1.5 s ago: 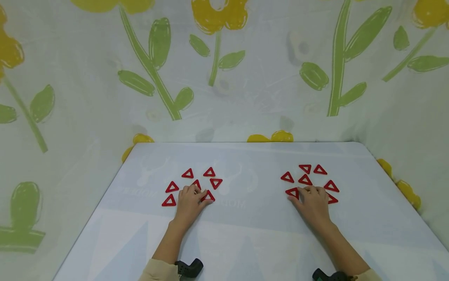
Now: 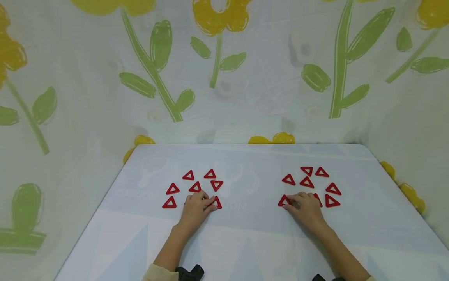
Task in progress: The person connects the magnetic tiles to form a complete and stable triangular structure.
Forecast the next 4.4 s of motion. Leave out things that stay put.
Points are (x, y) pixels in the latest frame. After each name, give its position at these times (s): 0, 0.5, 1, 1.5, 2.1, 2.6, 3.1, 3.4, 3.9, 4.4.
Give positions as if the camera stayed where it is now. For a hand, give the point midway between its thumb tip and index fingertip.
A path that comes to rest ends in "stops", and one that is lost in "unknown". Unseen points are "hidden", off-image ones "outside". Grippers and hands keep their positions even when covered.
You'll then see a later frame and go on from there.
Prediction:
red and yellow triangular magnetic tile: (216, 204) (221, 205) (227, 207) (232, 207) (236, 208) (240, 208) (244, 207) stops
red and yellow triangular magnetic tile: (285, 201) (281, 203) (275, 206) (270, 207) (266, 207) (263, 207) (259, 207) stops
left hand: (214, 203) (219, 205) (226, 207) (230, 208) (235, 208) (238, 208) (242, 208) stops
right hand: (285, 203) (281, 205) (275, 207) (272, 208) (268, 210) (264, 209) (261, 208) stops

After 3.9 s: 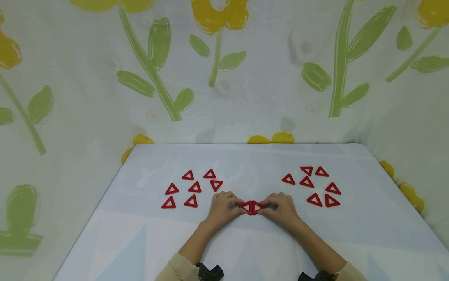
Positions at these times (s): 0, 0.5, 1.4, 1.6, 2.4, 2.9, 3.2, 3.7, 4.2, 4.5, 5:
red and yellow triangular magnetic tile: (288, 180) (288, 180) (288, 180) (288, 180) (288, 180) (287, 179) (285, 181) (283, 186) (281, 189) (278, 193) (274, 200)
right hand: (258, 208) (258, 210) (264, 202) (269, 198) (290, 179) (289, 180) (287, 181) (284, 186) (282, 189) (279, 194) (275, 201)

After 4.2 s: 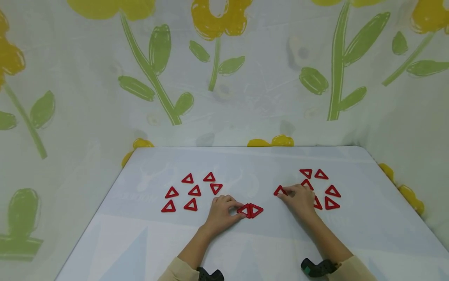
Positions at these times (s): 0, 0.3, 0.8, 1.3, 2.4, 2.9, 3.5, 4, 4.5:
red and yellow triangular magnetic tile: (281, 192) (278, 195) (274, 203) (270, 207) (266, 210) (265, 210) (265, 212) stops
right hand: (282, 192) (279, 197) (274, 204) (270, 208) (265, 212) (265, 213) (272, 210) (286, 206) (301, 203)

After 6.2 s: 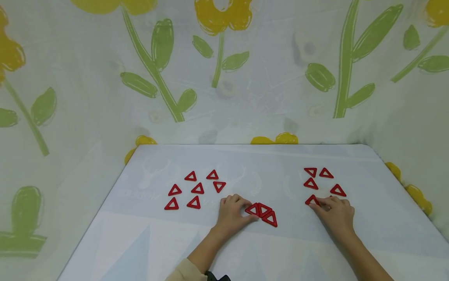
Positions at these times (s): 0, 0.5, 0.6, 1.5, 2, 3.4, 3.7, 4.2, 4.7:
red and yellow triangular magnetic tile: (312, 201) (308, 202) (306, 202) (295, 203) (289, 203) (274, 207) stops
right hand: (314, 204) (309, 204) (307, 204) (297, 204) (290, 205) (273, 209) (272, 211) (271, 210) (273, 206)

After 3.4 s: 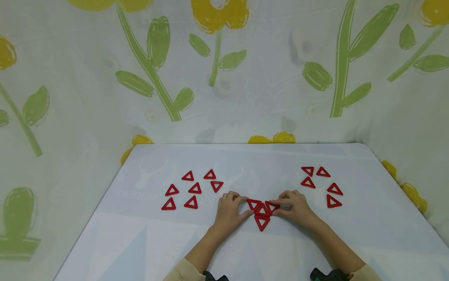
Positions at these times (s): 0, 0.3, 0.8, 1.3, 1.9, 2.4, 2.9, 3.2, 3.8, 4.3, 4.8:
red and yellow triangular magnetic tile: (272, 207) (271, 207) (270, 207) (269, 204) (269, 201) (268, 201) (267, 201) (266, 201) (264, 202) stops
right hand: (271, 209) (270, 210) (269, 209) (270, 206) (272, 205) (271, 202) (271, 202) (269, 204) (265, 208) (264, 209) (261, 212)

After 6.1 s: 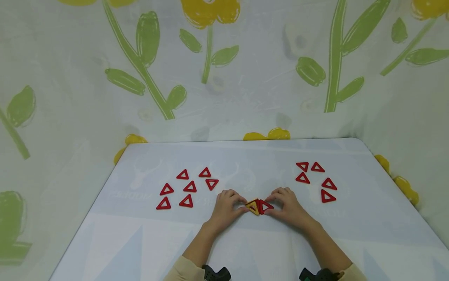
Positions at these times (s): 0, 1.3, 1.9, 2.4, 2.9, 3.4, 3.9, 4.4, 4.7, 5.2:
red and yellow triangular magnetic tile: (253, 208) (254, 208) (254, 206) (255, 200) (254, 192) (254, 184) (252, 178) (251, 172) (251, 168) (250, 165)
left hand: (247, 207) (247, 208) (248, 209) (248, 203) (249, 195) (248, 188) (246, 181) (244, 174) (244, 172) (244, 167)
right hand: (264, 208) (263, 206) (259, 209) (259, 205) (258, 196) (257, 188) (255, 181) (252, 173) (254, 170) (254, 167)

